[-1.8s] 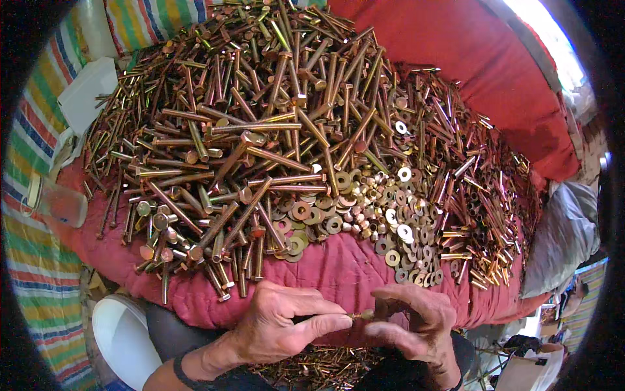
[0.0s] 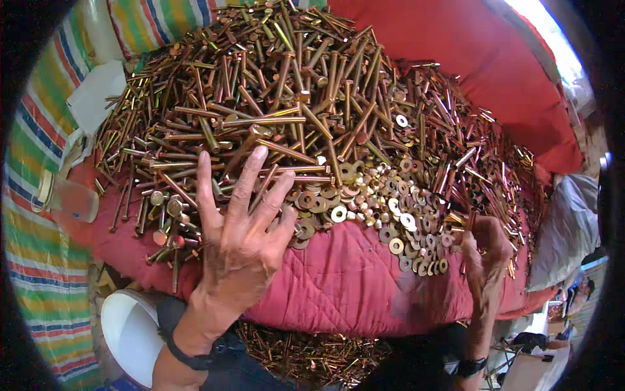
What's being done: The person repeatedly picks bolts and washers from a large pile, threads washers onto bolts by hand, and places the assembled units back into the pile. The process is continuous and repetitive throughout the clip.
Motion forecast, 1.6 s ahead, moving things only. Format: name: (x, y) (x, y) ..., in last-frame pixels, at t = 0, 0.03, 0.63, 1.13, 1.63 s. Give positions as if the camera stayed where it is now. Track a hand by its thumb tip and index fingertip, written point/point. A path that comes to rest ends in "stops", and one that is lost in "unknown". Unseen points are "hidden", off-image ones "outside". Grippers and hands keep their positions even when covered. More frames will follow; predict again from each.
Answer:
long brass hex bolt: hidden hidden (317, 263) (305, 280) (343, 278)
short metal sleeve tube: (471, 222) (469, 225) (390, 243) (393, 245) (393, 278)
left hand: (280, 220)/(283, 216) (281, 219)/(284, 216) (318, 267)/(318, 251) (298, 287)/(296, 280) (326, 289)/(331, 284)
right hand: (468, 233)/(469, 228) (469, 235)/(468, 230) (386, 250)/(391, 237) (398, 246)/(401, 237) (379, 280)/(383, 273)

